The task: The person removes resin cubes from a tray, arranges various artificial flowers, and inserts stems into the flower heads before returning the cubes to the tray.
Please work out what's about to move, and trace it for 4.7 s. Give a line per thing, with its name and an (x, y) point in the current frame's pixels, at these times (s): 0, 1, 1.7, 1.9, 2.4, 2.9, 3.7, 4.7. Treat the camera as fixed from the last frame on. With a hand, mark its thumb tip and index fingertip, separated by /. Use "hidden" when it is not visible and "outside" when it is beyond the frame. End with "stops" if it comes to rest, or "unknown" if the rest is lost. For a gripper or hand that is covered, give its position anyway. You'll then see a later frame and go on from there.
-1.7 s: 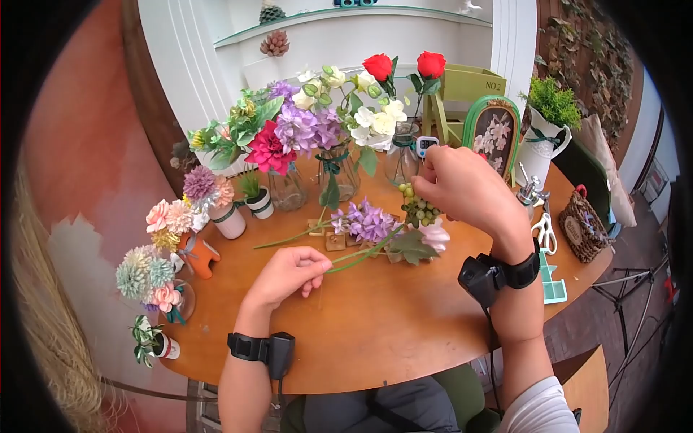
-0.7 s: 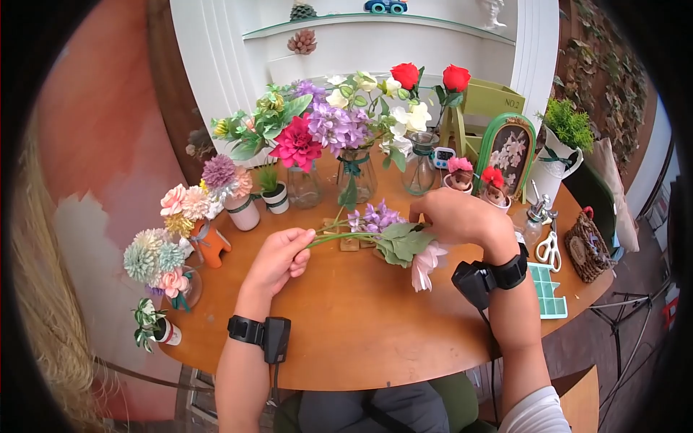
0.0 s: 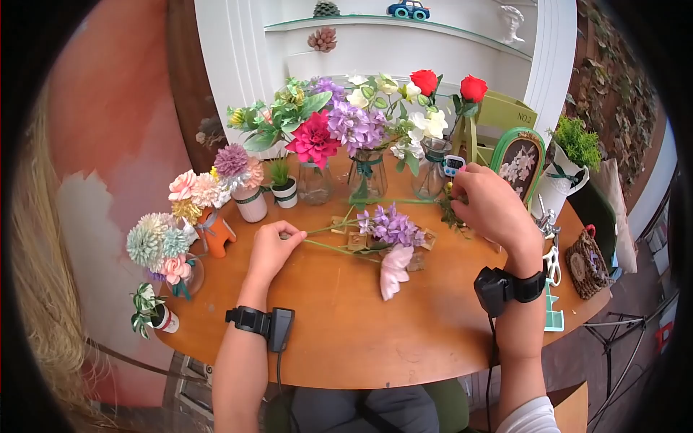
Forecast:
green berry sprig: (452, 208) (427, 205) (429, 216) stops
purple hyacinth stem: (393, 227) (399, 238) (371, 226) stops
left hand: (305, 235)/(297, 234) (338, 266)/(334, 261) (293, 238)/(293, 228) (297, 233)/(297, 225) (300, 234)/(300, 227) (303, 235)/(302, 228) unknown
right hand: (459, 203)/(462, 196) (431, 197)/(434, 190) (434, 164)/(431, 146) (430, 163)/(431, 119) (431, 155)/(435, 120) (424, 163)/(420, 119) (414, 176)/(410, 128) (420, 168)/(421, 132)

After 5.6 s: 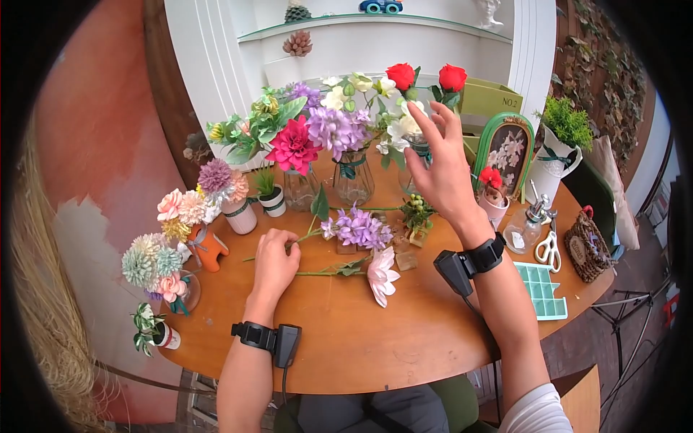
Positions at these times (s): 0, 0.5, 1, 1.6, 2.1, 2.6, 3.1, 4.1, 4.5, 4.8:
white rose spray: (379, 106) (380, 109) (382, 105) (392, 107) (384, 107) (379, 108) (381, 100) (378, 100) (390, 88) (410, 68)
right hand: (412, 151)/(413, 109) (407, 161)/(401, 135) (414, 149)/(412, 120) (424, 135)/(444, 102) (402, 160)/(413, 119) (406, 156)/(410, 131) (403, 159)/(415, 112) (393, 132)/(408, 102) (418, 108)/(431, 101) (444, 98)/(457, 97)

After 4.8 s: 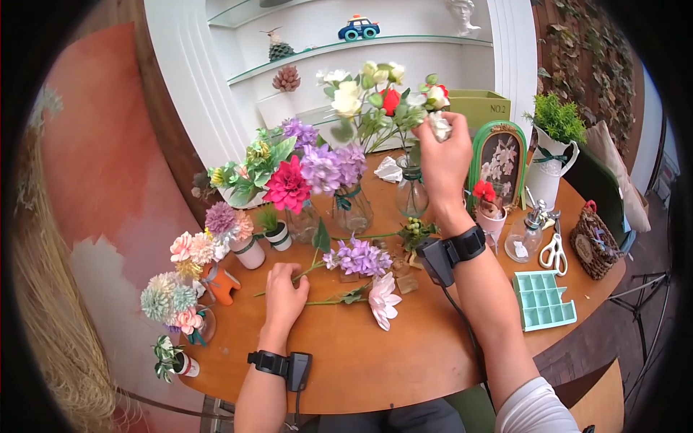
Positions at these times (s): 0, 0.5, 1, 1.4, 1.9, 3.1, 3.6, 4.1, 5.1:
white rose spray: (384, 97) (469, 135) (363, 260) (344, 320) (396, 320) (347, 300) (338, 284) stops
purple hydrangea stem: (332, 167) (332, 167) (332, 167) (332, 167) (332, 167) (332, 167) (373, 136) (386, 132) (402, 239)
left hand: (302, 277)/(297, 269) (324, 273)/(303, 246) (365, 302)/(331, 250) (374, 318)/(374, 276) (358, 302)/(362, 281) (328, 280)/(313, 258) (316, 269)/(301, 256) (307, 270)/(300, 265) (306, 265)/(298, 256)
right hand: (423, 121)/(436, 118) (491, 103)/(509, 101) (385, 191)/(390, 156) (387, 273)/(373, 249) (403, 286)/(382, 261) (337, 199)/(306, 162) (389, 150)/(376, 130) (402, 139)/(397, 111) (398, 322)/(406, 298)

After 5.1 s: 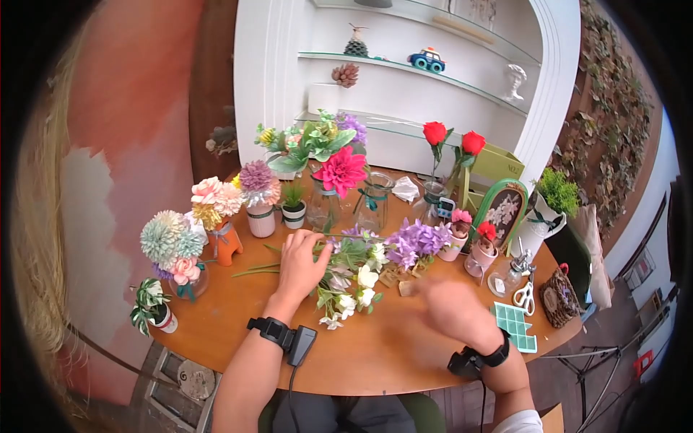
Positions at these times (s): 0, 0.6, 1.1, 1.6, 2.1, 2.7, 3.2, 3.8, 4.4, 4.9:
magenta dahlia stem: (341, 171) (341, 171) (339, 169) (364, 165) (383, 155) (379, 230) (368, 208) stops
left hand: (328, 248)/(321, 237) (315, 238)/(310, 230) (324, 190)/(316, 180) (349, 175)/(344, 162) (357, 162)/(359, 145) (359, 224)/(350, 202) (319, 165)/(300, 148) (301, 159)/(300, 153) (299, 167)/(287, 156) (314, 170)/(303, 156)
right hand: (409, 315)/(419, 296) (353, 323)/(351, 327) (358, 309)/(358, 310) stops

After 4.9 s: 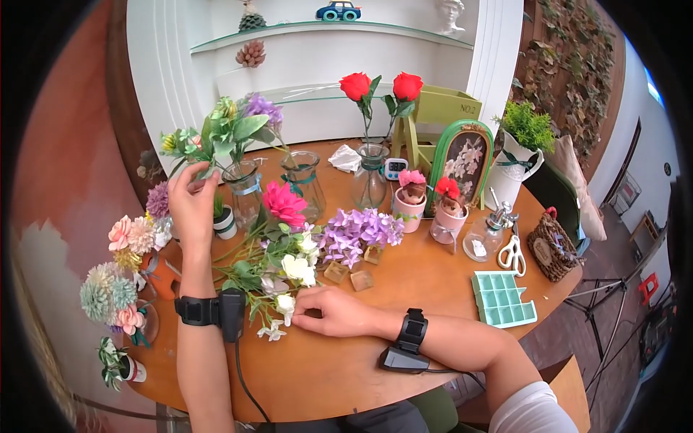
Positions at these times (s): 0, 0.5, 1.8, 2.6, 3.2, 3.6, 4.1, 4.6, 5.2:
leafy green bouquet with small buds: (217, 132) (226, 133) (263, 248) (306, 257) (287, 253) (337, 279) (413, 225) (457, 248) (424, 233)
left hand: (215, 174)/(202, 162) (212, 165)/(213, 167) (206, 146)/(203, 140) (299, 210)/(296, 202) (245, 262)/(248, 262) (290, 288)/(288, 280) (347, 329)/(341, 293) (338, 325)/(336, 317) (324, 309)/(319, 293)
right hand: (296, 322)/(301, 319) (297, 321)/(300, 319) (296, 321)/(298, 314) (295, 319)/(297, 309) (291, 321)/(302, 310) (324, 329)/(314, 310) (426, 267)/(413, 245) (507, 256)/(511, 205) (387, 269)/(389, 248)

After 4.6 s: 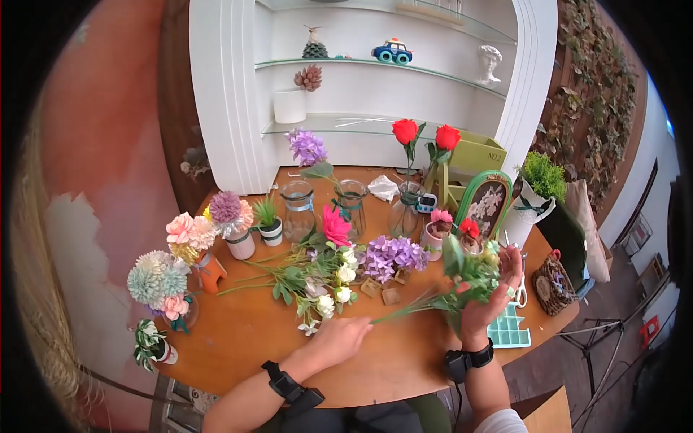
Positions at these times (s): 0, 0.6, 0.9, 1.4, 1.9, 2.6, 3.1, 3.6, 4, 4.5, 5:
leafy green bouquet with small buds: (472, 278) (447, 264) (447, 271) stops
red rose stem: (447, 137) (447, 137) (447, 137) (447, 137) (447, 137) (507, 89) (407, 224) (377, 277) (377, 277) (377, 277) hidden
purple hyacinth stem: (306, 146) (306, 146) (306, 146) (306, 146) (306, 146) (306, 146) (306, 146) (306, 146) (300, 142) (438, 116) (378, 228)
left hand: (369, 330)/(367, 324) (361, 315)/(359, 303) (375, 339)/(375, 324) (377, 346)/(376, 318) (374, 343)/(372, 318) (374, 346)/(374, 327) stops
right hand: (507, 288)/(517, 249) (417, 289)/(420, 273) (415, 298)/(417, 288) (400, 293)/(403, 281) (418, 192)/(424, 179) (453, 141)/(454, 134) (357, 237)/(353, 222) (342, 213)/(342, 207) (328, 182)/(331, 169) (374, 164)/(380, 146) (329, 251)/(329, 241)

